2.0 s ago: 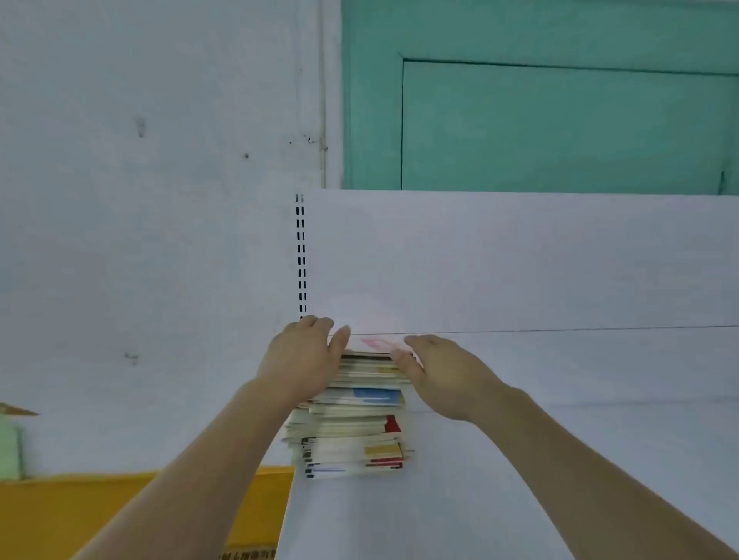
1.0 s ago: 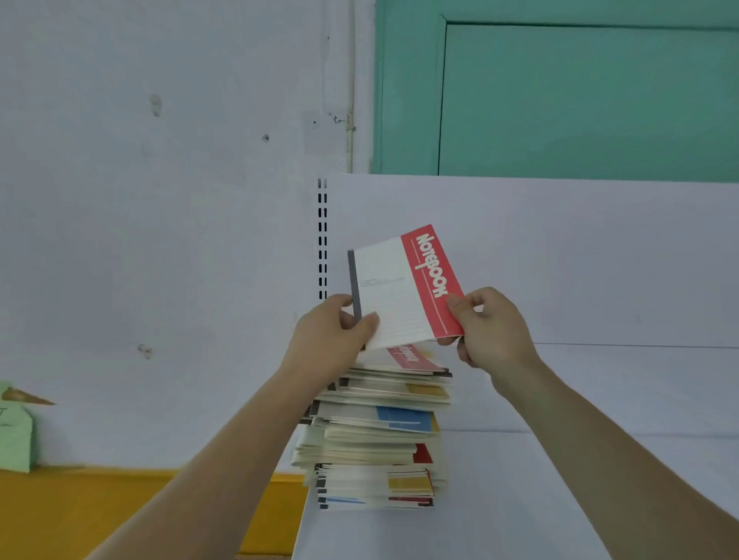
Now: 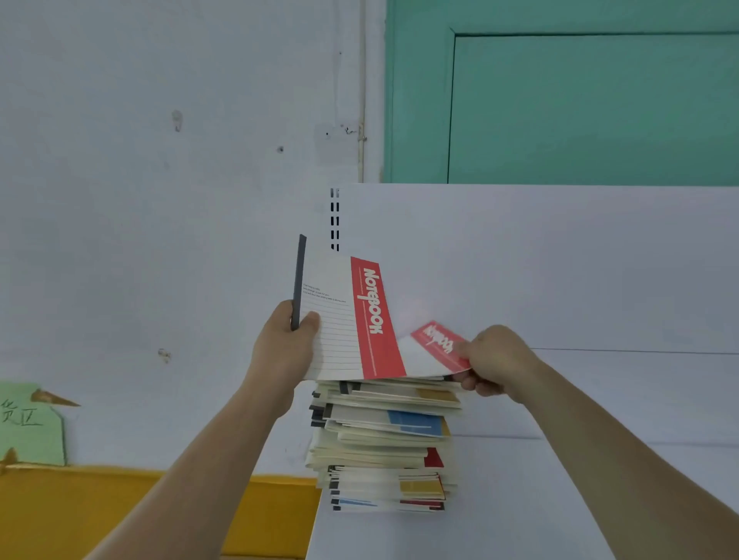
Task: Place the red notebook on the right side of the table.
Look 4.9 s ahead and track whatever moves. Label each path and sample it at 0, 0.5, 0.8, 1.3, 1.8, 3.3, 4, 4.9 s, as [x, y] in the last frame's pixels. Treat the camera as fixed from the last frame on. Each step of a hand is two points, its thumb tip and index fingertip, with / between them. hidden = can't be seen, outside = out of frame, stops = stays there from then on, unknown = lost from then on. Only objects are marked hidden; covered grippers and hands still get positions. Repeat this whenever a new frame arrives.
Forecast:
red and white notebooks: [344, 314] [407, 305] [422, 314] [575, 358] outside outside outside outside
left hand: [309, 310]/[317, 307] [342, 299]/[355, 303] [384, 314]/[387, 299] [522, 348]/[535, 346] outside outside outside outside
right hand: [458, 344]/[461, 362] [487, 312]/[481, 319] [473, 341]/[479, 342] [649, 394]/[631, 359] outside outside outside outside

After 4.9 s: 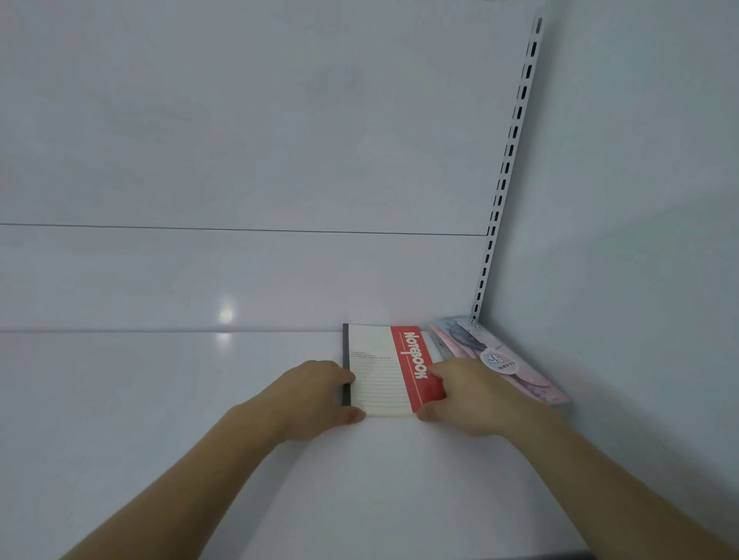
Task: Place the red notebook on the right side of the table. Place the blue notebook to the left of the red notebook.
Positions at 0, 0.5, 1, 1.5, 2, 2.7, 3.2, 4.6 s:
left hand: [363, 408]/[350, 384] [362, 407]/[345, 390] [311, 382]/[295, 339] outside outside outside outside outside
right hand: [416, 410]/[429, 396] [417, 406]/[433, 395] [367, 377]/[383, 352] outside/[21, 377] outside outside outside outside

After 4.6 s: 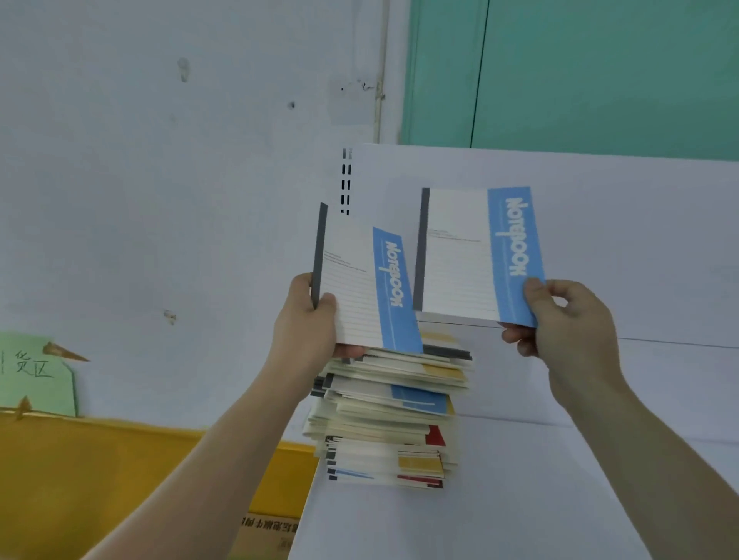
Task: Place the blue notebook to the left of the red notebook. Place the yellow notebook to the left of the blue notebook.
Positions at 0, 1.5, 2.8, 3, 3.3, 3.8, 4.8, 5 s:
blue and white notebooks: [367, 283] outside outside outside outside outside stops
left hand: [325, 292]/[328, 275] outside outside outside outside outside [587, 526]/[521, 473] [500, 426]/[459, 394]
right hand: [531, 277]/[529, 285] outside outside outside outside outside [704, 533]/[605, 454] [557, 409]/[531, 380]

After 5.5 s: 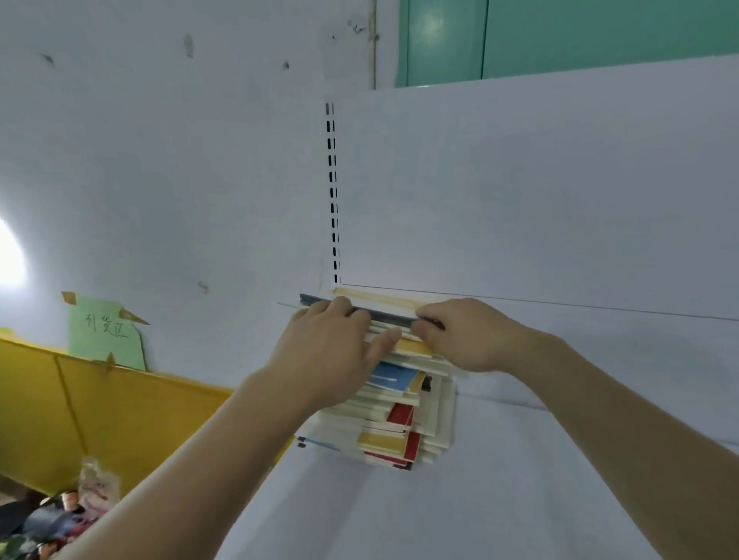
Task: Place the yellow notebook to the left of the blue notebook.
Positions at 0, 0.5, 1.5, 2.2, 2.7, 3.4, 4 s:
yellow and white notebooks: [375, 307] [344, 253] [307, 259] [374, 254] [554, 334] outside outside
left hand: [393, 327]/[363, 337] [373, 262]/[374, 274] [258, 251]/[267, 230] [323, 251]/[330, 228] [490, 335]/[502, 304] outside outside
right hand: [413, 320]/[434, 343] [408, 333]/[400, 316] [461, 246]/[481, 282] [382, 303]/[418, 261] [598, 391]/[618, 336] outside outside

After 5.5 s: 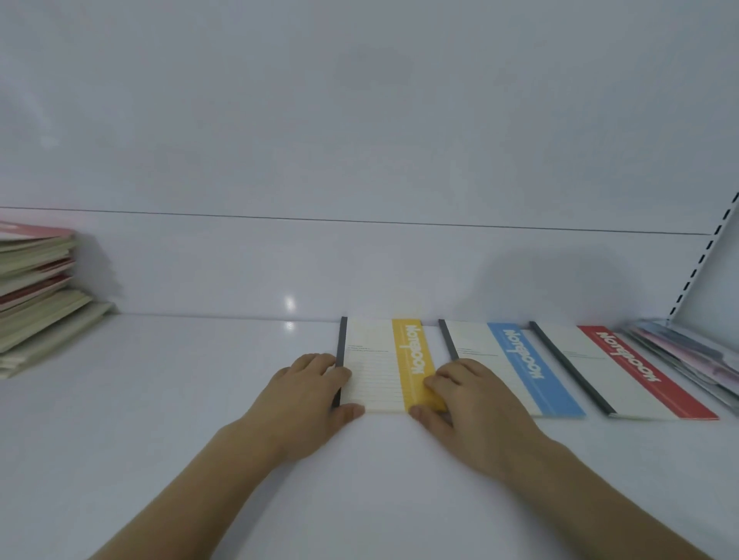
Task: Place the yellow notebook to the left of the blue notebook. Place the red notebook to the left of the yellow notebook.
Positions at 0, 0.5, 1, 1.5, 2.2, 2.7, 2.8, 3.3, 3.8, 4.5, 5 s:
yellow and white notebooks: [388, 365] [376, 356] stops
left hand: [362, 399]/[351, 364] [303, 382]/[280, 347] outside outside outside outside outside outside outside outside outside
right hand: [414, 404]/[430, 398] [352, 409]/[367, 378] [13, 459]/[89, 362] outside outside outside outside outside outside outside outside

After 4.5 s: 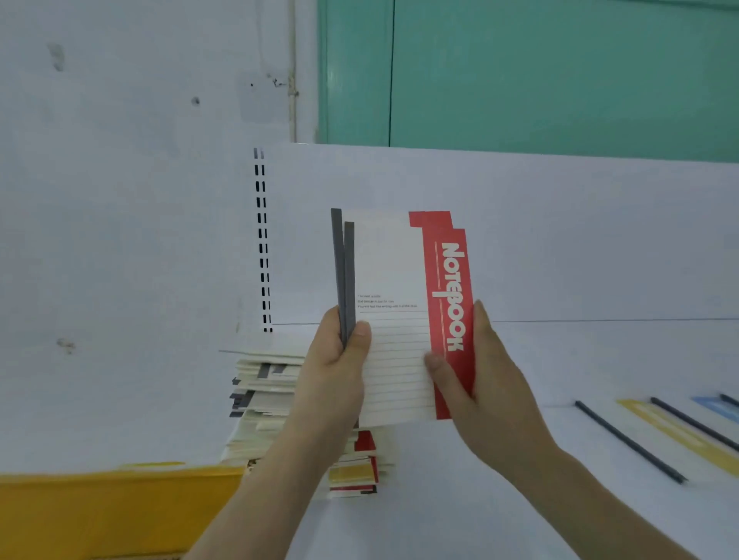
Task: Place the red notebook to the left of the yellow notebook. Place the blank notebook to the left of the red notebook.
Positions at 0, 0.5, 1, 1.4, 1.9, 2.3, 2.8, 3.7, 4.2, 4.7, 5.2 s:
red and white notebooks: [404, 318] [511, 365] outside outside outside outside outside outside outside outside hidden
left hand: [361, 320]/[376, 308] [460, 354]/[476, 363] [708, 395]/[723, 417] outside outside outside outside outside outside outside outside/[690, 530]
right hand: [426, 353]/[468, 295] [556, 412]/[601, 349] outside outside outside outside outside outside outside outside outside/[719, 497]

